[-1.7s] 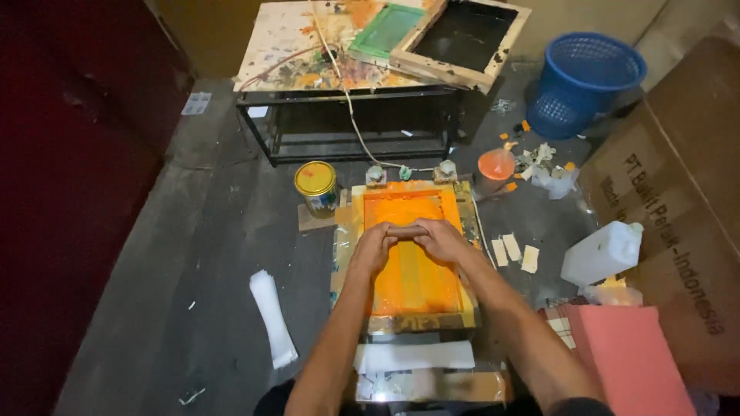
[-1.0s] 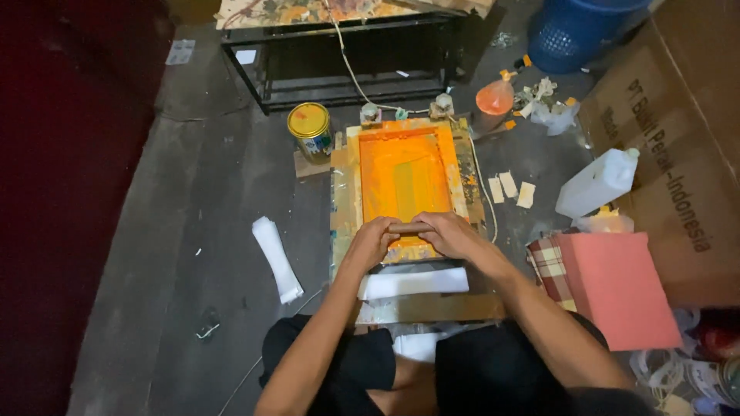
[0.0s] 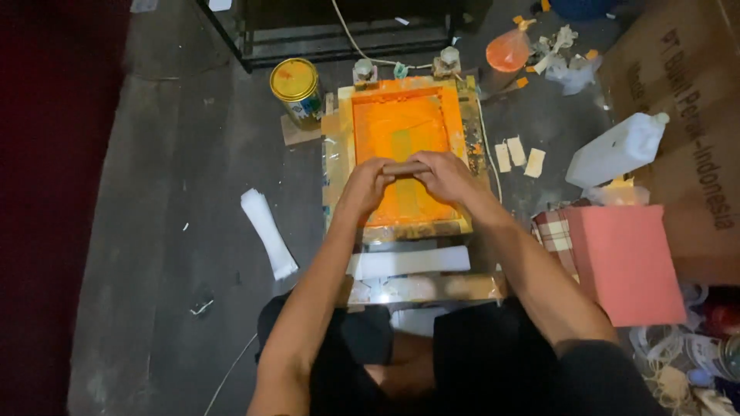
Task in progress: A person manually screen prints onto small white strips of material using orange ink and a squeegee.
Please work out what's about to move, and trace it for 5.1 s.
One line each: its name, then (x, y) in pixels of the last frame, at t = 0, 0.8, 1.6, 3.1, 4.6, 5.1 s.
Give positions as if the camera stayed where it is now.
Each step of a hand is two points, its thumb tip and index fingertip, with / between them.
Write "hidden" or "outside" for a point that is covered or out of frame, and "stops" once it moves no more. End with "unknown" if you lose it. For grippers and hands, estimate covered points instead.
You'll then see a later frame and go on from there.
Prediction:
wooden squeegee: (405, 170) (406, 156) (405, 187) (403, 185) (404, 195) (401, 156)
left hand: (390, 174)/(399, 165) (386, 160)/(399, 147) (383, 195)/(398, 183) (382, 193)/(395, 180) (381, 203)/(396, 190) (379, 162)/(396, 150)
right hand: (420, 172)/(408, 165) (426, 160)/(412, 152) (425, 189)/(410, 179) (422, 187)/(407, 182) (423, 199)/(409, 192) (417, 162)/(405, 154)

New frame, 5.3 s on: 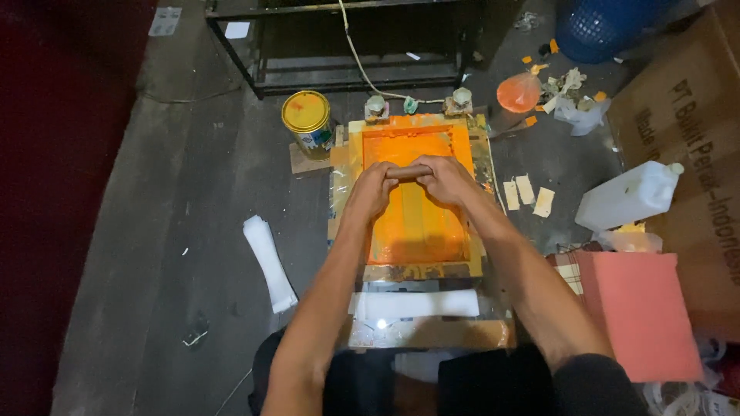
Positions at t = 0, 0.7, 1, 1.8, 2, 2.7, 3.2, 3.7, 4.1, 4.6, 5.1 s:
wooden squeegee: (408, 173) (411, 261) (416, 267) (403, 194) (407, 246) (406, 193) (406, 199) (415, 287) (413, 194) (411, 204) (424, 288)
left hand: (390, 180)/(400, 172) (386, 238)/(400, 225) (389, 244)/(403, 233) (382, 198)/(397, 188) (384, 230)/(399, 219) (384, 190)/(400, 178) (385, 199)/(399, 189) (390, 252)/(405, 242) (390, 189)/(407, 179) (386, 200)/(402, 190) (397, 251)/(408, 229)
right hand: (425, 177)/(411, 170) (431, 237)/(416, 229) (434, 242)/(420, 237) (424, 195)/(409, 187) (430, 227)/(413, 218) (426, 189)/(411, 181) (425, 199)/(409, 192) (434, 253)/(417, 244) (432, 189)/(416, 180) (429, 201)/(413, 193) (437, 250)/(422, 240)

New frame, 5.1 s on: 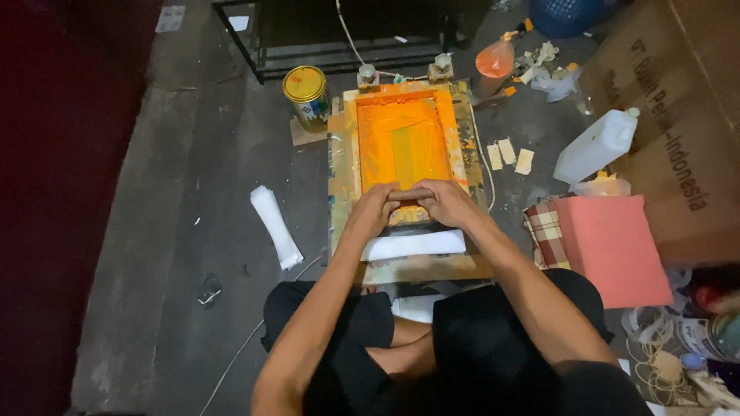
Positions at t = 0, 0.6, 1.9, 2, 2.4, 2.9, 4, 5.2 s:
wooden squeegee: (408, 195) (450, 169) (447, 176) stops
wooden screen frame with orange ink: (404, 151) (404, 151) (405, 148) (405, 148) (406, 141) (401, 124) (397, 109) (404, 146)
white fabric strip: hidden hidden hidden hidden (406, 213) (406, 213) (406, 213) (395, 188)
left hand: (390, 203)/(399, 184) (381, 195)/(350, 176) (372, 219)/(347, 184) (372, 218)/(345, 183) (367, 199)/(328, 169) (358, 166)/(314, 140) (401, 207)/(404, 207) (365, 173)/(373, 168)
right hand: (425, 200)/(412, 192) (448, 175)/(461, 176) (454, 213)/(478, 180) (456, 211)/(481, 178) (459, 192)/(484, 160) (465, 152)/(493, 124) (462, 120)/(498, 95) (460, 214)/(472, 174)

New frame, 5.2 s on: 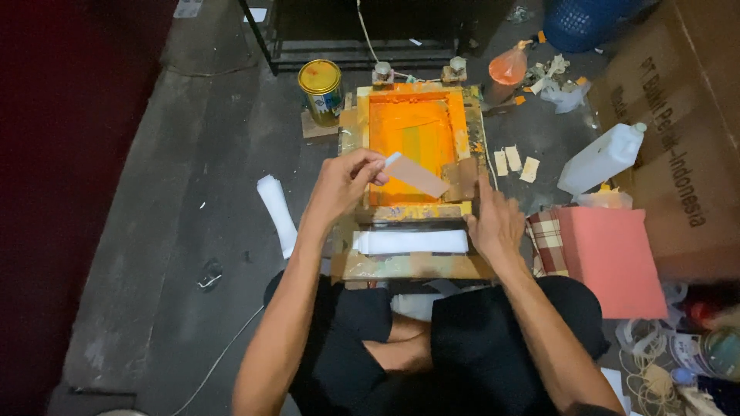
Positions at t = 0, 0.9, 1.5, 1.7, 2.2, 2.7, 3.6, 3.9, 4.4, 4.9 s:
white fabric strip: (414, 176) (260, 203) (263, 212) hidden hidden hidden hidden hidden hidden hidden
white fabric strip: hidden hidden hidden hidden hidden hidden (411, 238) (412, 230) (413, 219) (451, 203)
left hand: (380, 165)/(388, 161) (278, 243)/(270, 232) (288, 250)/(274, 237) (284, 247)/(270, 237) (340, 226)/(342, 214) (393, 249)/(394, 236) (384, 242)/(383, 243) (383, 231)/(388, 230) (359, 220)/(360, 218) (390, 221)/(393, 215)
right hand: (466, 216)/(481, 178) (285, 213)/(285, 214) (292, 234)/(291, 230) (294, 221)/(294, 216) (362, 217)/(349, 206) (433, 246)/(425, 231) (427, 247)/(428, 231) (431, 240)/(432, 239) (453, 226)/(450, 217) (441, 211)/(446, 202)

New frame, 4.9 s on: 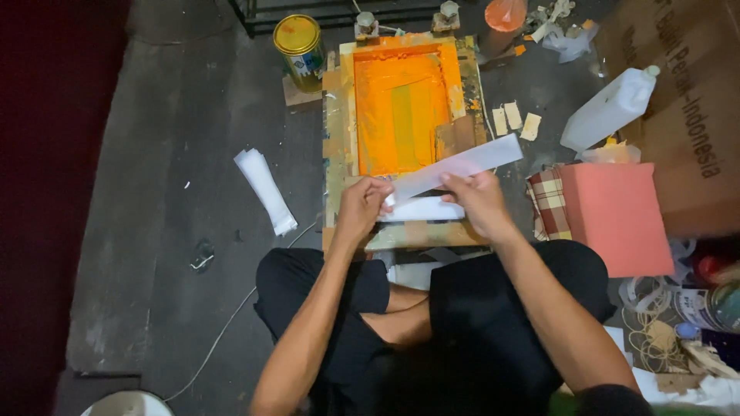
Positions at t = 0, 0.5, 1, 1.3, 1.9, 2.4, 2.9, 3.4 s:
wooden screen frame with orange ink: (404, 112) (404, 112) (407, 114) (410, 91) (409, 82) stops
white fabric strip: (453, 169) (470, 157) (481, 183) (457, 208) (411, 173) (411, 161) stops
left hand: (388, 192)/(390, 186) (393, 190)/(392, 181) (390, 188)/(382, 175) (388, 151)/(373, 140) (382, 126)/(359, 114) (384, 125)/(361, 111) (387, 125)/(364, 111) (388, 140)/(371, 126)
right hand: (442, 178)/(448, 168) (453, 160)/(457, 155) (482, 159)/(458, 175) (456, 194)/(449, 183) (443, 201)/(426, 183) (413, 203)/(417, 181) (411, 207)/(414, 183) (418, 215)/(422, 218)

